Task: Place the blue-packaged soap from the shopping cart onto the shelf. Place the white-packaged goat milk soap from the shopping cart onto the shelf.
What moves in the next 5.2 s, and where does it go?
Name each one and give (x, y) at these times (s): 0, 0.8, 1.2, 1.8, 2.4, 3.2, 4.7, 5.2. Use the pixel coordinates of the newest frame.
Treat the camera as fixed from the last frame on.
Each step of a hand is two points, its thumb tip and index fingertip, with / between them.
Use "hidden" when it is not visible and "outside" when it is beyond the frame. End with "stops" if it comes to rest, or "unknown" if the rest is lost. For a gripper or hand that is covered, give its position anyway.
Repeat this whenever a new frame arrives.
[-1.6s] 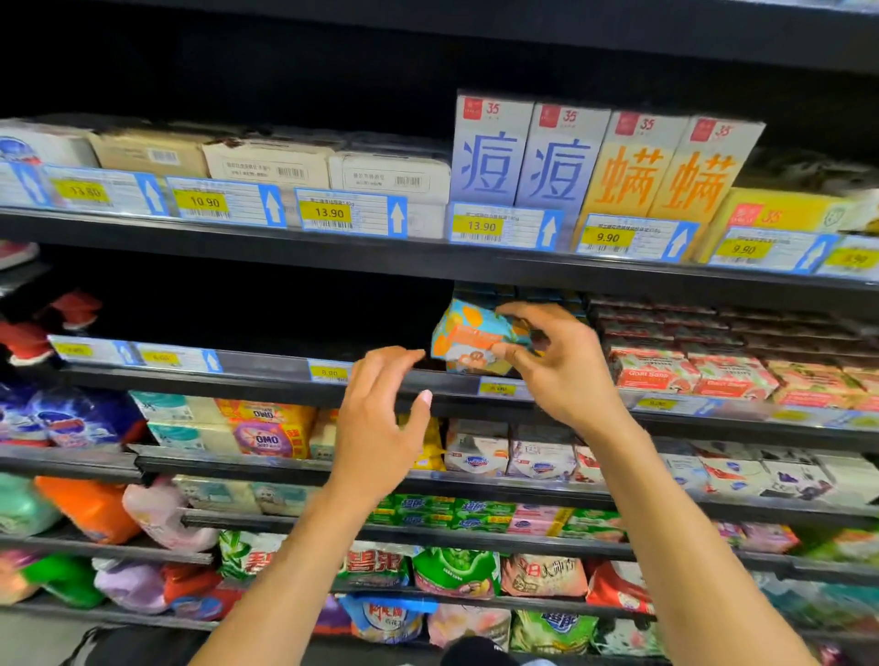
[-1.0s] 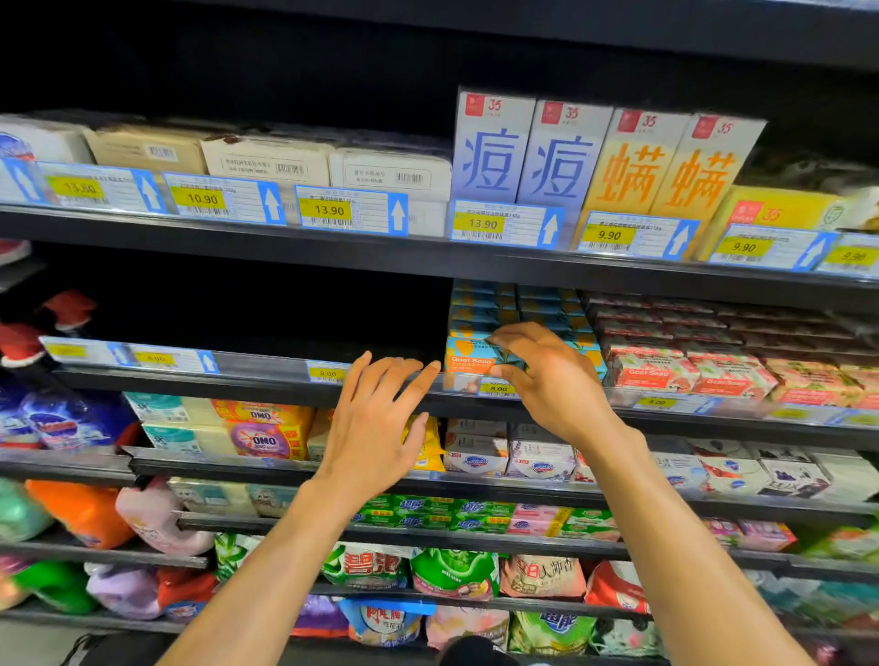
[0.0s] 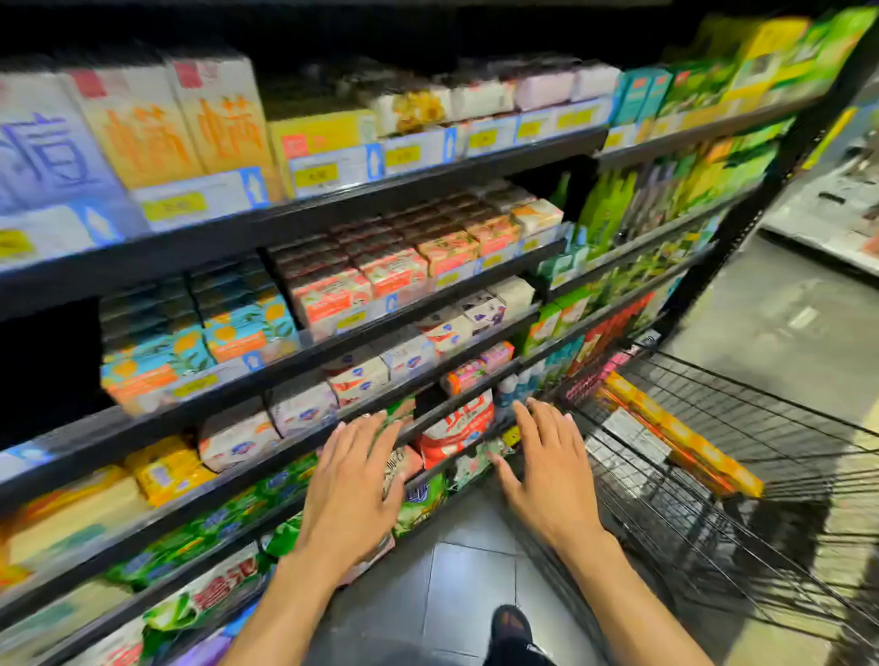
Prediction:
white goat soap box: hidden (602, 451) (602, 451) (597, 453) (596, 460) (638, 396) outside outside
white goat soap box: hidden (629, 478) (629, 478) (623, 483) (618, 490) (693, 440) (328, 557) (241, 494)
left hand: (398, 477)/(395, 428) (676, 427)/(662, 413) (614, 425)/(631, 420) (581, 448)/(582, 441) (580, 456)/(588, 450) (625, 404)/(621, 386) outside outside
right hand: (496, 455)/(518, 407) (720, 476)/(729, 456) (674, 472)/(679, 469) (626, 499)/(634, 492) (626, 503)/(627, 493) (703, 451)/(708, 442) (352, 552)/(344, 530) (253, 488)/(259, 460)

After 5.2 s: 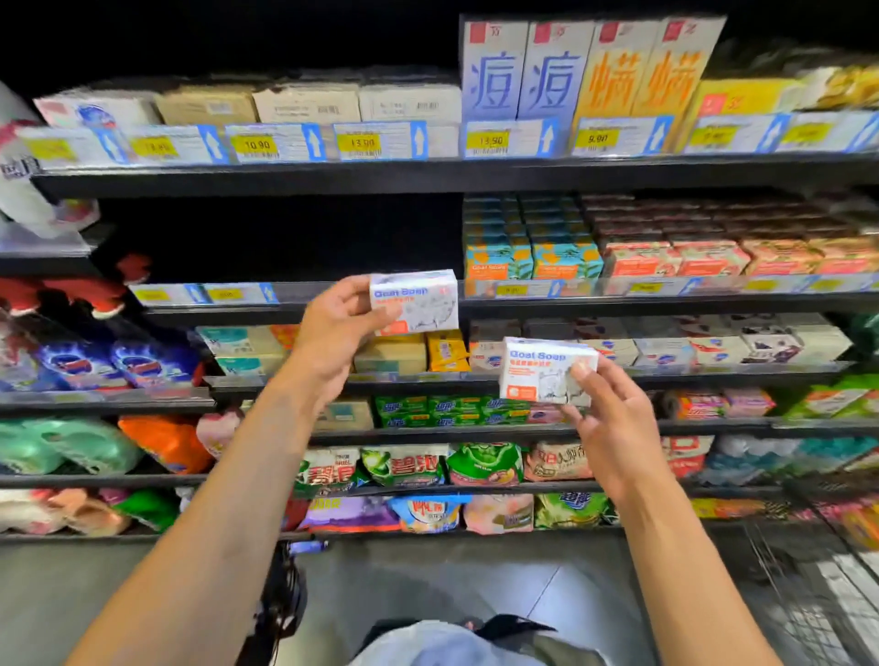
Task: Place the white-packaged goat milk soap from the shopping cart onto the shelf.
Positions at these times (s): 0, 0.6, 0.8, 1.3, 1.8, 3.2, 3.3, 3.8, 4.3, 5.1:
white goat soap box: (413, 302) (420, 227) (431, 218) (432, 218) (430, 206) (430, 206) (430, 206) (430, 206) hidden hidden
white goat soap box: (548, 372) (512, 350) (513, 350) (505, 342) (474, 318) (428, 225) (428, 224) (430, 224) (430, 224) hidden
left hand: (400, 315)/(391, 287) (408, 232)/(405, 212) (418, 220)/(415, 201) (420, 224)/(416, 208) (434, 261)/(444, 249) (411, 222)/(412, 205) (412, 222)/(414, 204) (410, 222)/(412, 195) (402, 306)/(406, 271) (720, 550)/(737, 510)
right hand: (574, 367)/(568, 355) (530, 354)/(536, 342) (531, 357)/(535, 339) (524, 352)/(531, 331) (496, 325)/(504, 302) (469, 332)/(481, 302) (469, 333)/(481, 302) (471, 333)/(481, 303) (512, 366)/(531, 322) outside

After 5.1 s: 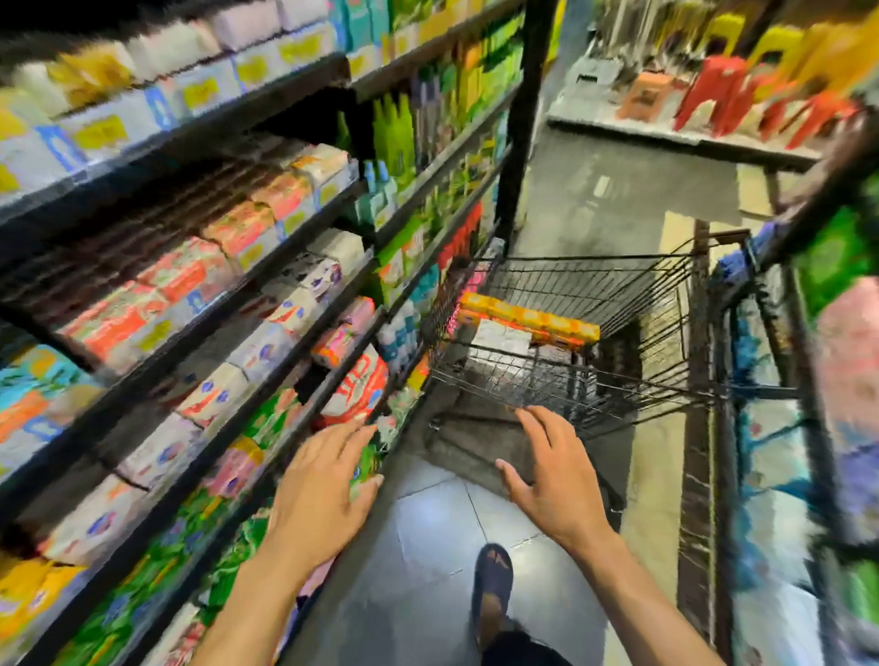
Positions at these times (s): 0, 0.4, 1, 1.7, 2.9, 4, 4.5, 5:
white goat soap box: hidden (483, 356) (483, 356) (482, 356) (487, 276) (177, 605) outside outside
white goat soap box: hidden (511, 364) (511, 364) (510, 360) (539, 292) (290, 412) outside outside
left hand: (378, 478)/(370, 434) (492, 344)/(483, 322) (490, 306)/(489, 294) (468, 361)/(470, 353) (481, 274)/(479, 275) (137, 653)/(140, 630) outside outside
right hand: (500, 460)/(521, 415) (567, 364)/(584, 337) (552, 317)/(564, 310) (518, 374)/(523, 366) (554, 293)/(551, 290) (305, 396)/(288, 391) outside outside

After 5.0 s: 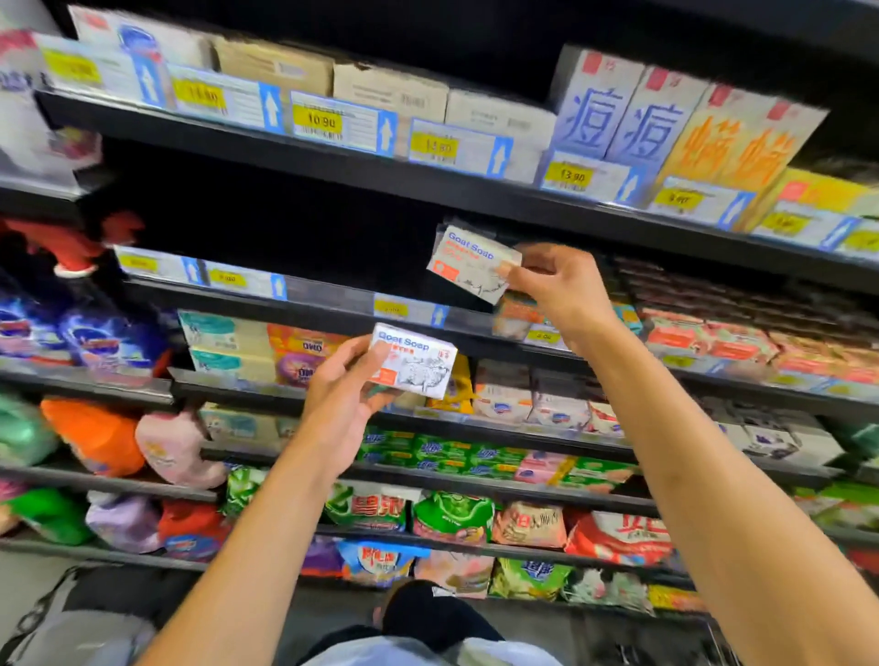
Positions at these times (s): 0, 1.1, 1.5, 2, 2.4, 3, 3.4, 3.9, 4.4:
white goat soap box: (411, 361) (410, 363) (413, 356) (437, 309) (451, 266) (465, 275) (463, 273) (472, 272) (472, 272)
white goat soap box: (474, 264) (462, 261) (464, 261) (462, 251) stops
left hand: (386, 352)/(390, 344) (383, 354)/(387, 343) (385, 348)/(388, 335) (410, 297)/(413, 285) (418, 326)/(415, 287) (419, 347)/(423, 298) (419, 350)/(424, 299) (482, 420)/(494, 375) (775, 597)/(775, 559)
right hand: (499, 267)/(506, 258) (473, 266)/(479, 236) (473, 263)/(477, 234) (459, 310)/(448, 285) (467, 267)/(466, 239) (475, 278)/(478, 259) (475, 275)/(476, 255) (617, 398)/(636, 352) outside

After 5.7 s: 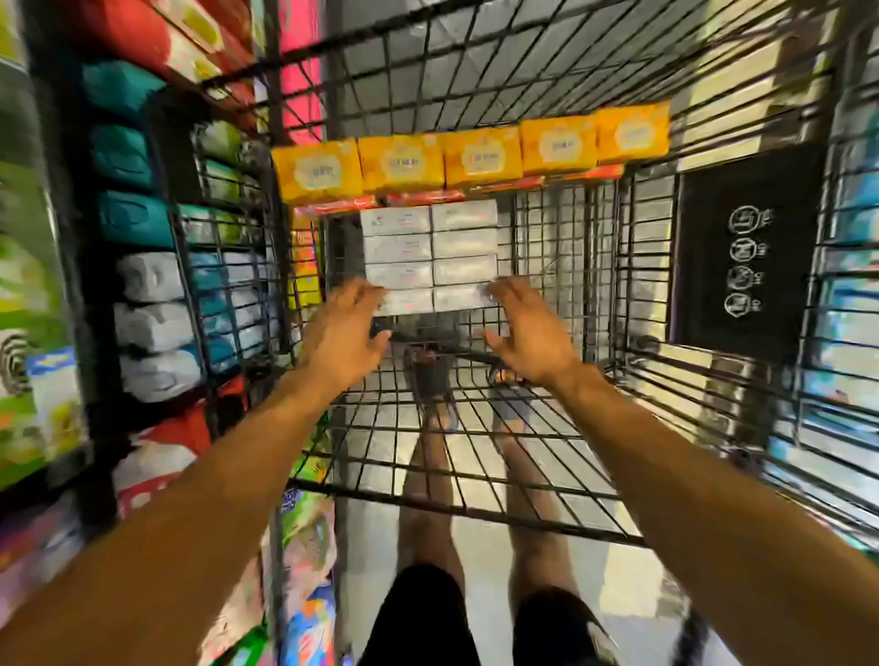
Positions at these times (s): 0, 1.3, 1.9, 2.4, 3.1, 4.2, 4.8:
white goat soap box: (402, 301) (294, 602) outside outside outside outside outside
white goat soap box: (464, 297) (541, 509) outside hidden hidden hidden hidden
left hand: (385, 334)/(378, 292) outside outside outside outside outside unknown
right hand: (487, 333)/(488, 291) (603, 517)/(569, 497) unknown

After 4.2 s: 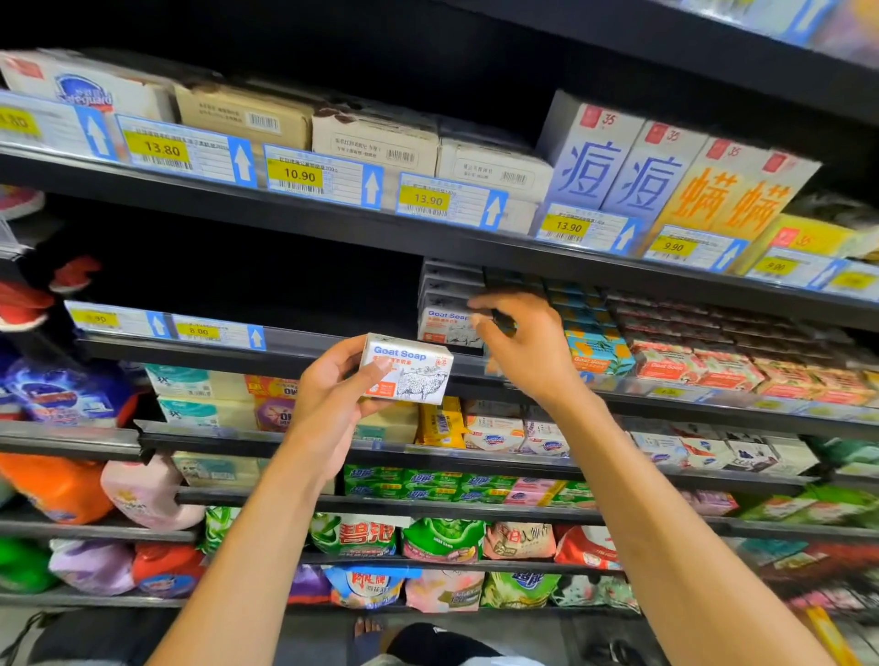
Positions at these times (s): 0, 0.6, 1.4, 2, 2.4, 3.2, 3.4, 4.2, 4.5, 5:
white goat soap box: (407, 369) (455, 320) (453, 337) (448, 343) (448, 343) hidden hidden hidden hidden hidden
left hand: (388, 366)/(383, 344) (404, 373)/(405, 330) (405, 396)/(416, 344) (490, 489)/(506, 431) (735, 629)/(731, 571) outside outside outside outside outside/(838, 660)
right hand: (474, 316)/(470, 300) (478, 326)/(484, 291) (478, 339)/(481, 312) (622, 495)/(644, 447) outside outside outside outside outside outside

